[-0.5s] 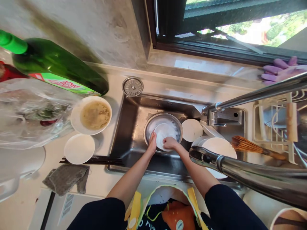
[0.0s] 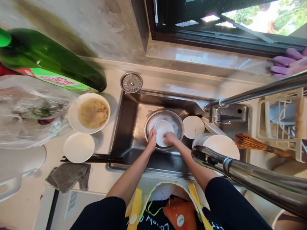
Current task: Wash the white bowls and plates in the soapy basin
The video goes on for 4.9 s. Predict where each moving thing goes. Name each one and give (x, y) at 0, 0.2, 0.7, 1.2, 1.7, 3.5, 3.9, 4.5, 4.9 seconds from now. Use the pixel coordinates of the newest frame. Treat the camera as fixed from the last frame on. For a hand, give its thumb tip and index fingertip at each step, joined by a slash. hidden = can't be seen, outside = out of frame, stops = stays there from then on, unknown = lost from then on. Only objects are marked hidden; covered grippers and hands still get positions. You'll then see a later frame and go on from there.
wide white bowl: (161, 130) (161, 131) (167, 135) (164, 136) (163, 132) (131, 159) (93, 184) (75, 189) (75, 185)
white dishcloth: (165, 137) (169, 136) (161, 128) (164, 133) (167, 137) hidden hidden hidden hidden
right hand: (165, 141)/(163, 140) (170, 137)/(169, 136) (163, 131)/(160, 127) (164, 134)/(163, 131) (168, 137)/(167, 135) (148, 152)/(147, 143) (114, 170)/(112, 164) (97, 173)/(104, 164) (199, 153)/(197, 148)

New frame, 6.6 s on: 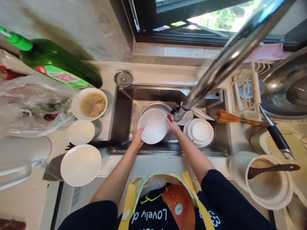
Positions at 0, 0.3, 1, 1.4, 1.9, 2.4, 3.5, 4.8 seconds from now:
wide white bowl: (153, 126) (149, 123) (156, 118) (156, 118) (156, 118) (158, 121) (156, 118) hidden
white dishcloth: hidden (161, 122) (160, 116) (154, 127) (154, 122) (153, 114) (158, 124) (154, 127)
left hand: (146, 127)/(146, 123) (144, 122)/(140, 118) (149, 117)/(149, 114) (146, 118)/(147, 116) (146, 117)/(148, 116) (146, 118)/(152, 117) (150, 117)/(149, 114) unknown
right hand: (168, 120)/(167, 116) (161, 126)/(159, 119) (158, 120)/(157, 118) (152, 124)/(151, 124) (153, 121)/(152, 121) (153, 114)/(153, 113) (157, 124)/(157, 124) (156, 128)/(151, 124)

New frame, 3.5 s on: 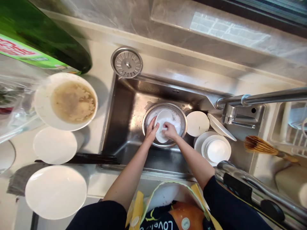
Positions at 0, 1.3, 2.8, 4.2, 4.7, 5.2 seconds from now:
white dishcloth: (165, 129) (159, 133) (155, 125) (169, 122) (163, 131) (169, 123)
right hand: (164, 130)/(163, 128) (162, 134)/(156, 129) (156, 125)/(153, 120) (165, 126)/(162, 124) (161, 133)/(159, 129) (167, 128)/(162, 124)

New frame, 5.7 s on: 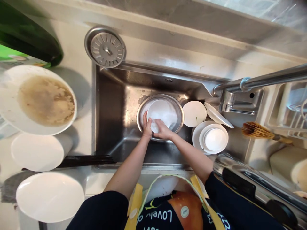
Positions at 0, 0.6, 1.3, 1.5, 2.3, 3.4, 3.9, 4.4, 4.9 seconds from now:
white dishcloth: (155, 127) (162, 112) (156, 128) (167, 118) (160, 125) (166, 117) (155, 127) (169, 116) (155, 126)
right hand: (154, 134)/(151, 122) (161, 119)/(156, 117) (160, 129)/(153, 123) (164, 122)/(159, 117) (162, 130)/(155, 127) (163, 124)/(158, 118) (155, 126)/(150, 118) (165, 123)/(160, 117) (152, 132)/(152, 119)

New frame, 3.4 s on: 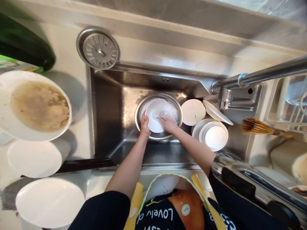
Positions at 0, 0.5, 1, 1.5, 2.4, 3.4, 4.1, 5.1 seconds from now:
white dishcloth: (166, 116) (155, 127) (168, 115) (155, 126) (153, 124) (158, 126) (153, 126) (152, 126)
right hand: (162, 124)/(157, 118) (154, 127)/(149, 118) (164, 123)/(159, 117) (152, 132)/(151, 119) (153, 124)/(151, 116) (158, 126)/(152, 121) (154, 133)/(150, 120) (149, 133)/(149, 121)

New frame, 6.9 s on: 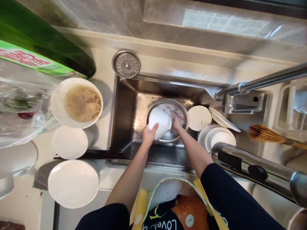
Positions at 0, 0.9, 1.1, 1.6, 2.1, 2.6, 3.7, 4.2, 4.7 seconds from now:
white dishcloth: (172, 118) (168, 115) (160, 119) (156, 119) (163, 116) (174, 122) (175, 125) (175, 119) (160, 126)
left hand: (157, 126)/(155, 126) (165, 127)/(163, 128) (161, 126)/(161, 128) (162, 126)/(161, 127) (165, 126)/(163, 126) (163, 124)/(162, 125) (160, 125)/(158, 123) (158, 123)/(155, 123) (161, 127)/(159, 127)
right hand: (172, 119)/(170, 113) (168, 114)/(165, 111) (157, 124)/(153, 116) (158, 117)/(154, 113) (163, 112)/(160, 110) (172, 111)/(169, 113) (174, 115)/(173, 111) (172, 123)/(171, 119) (158, 130)/(155, 122)

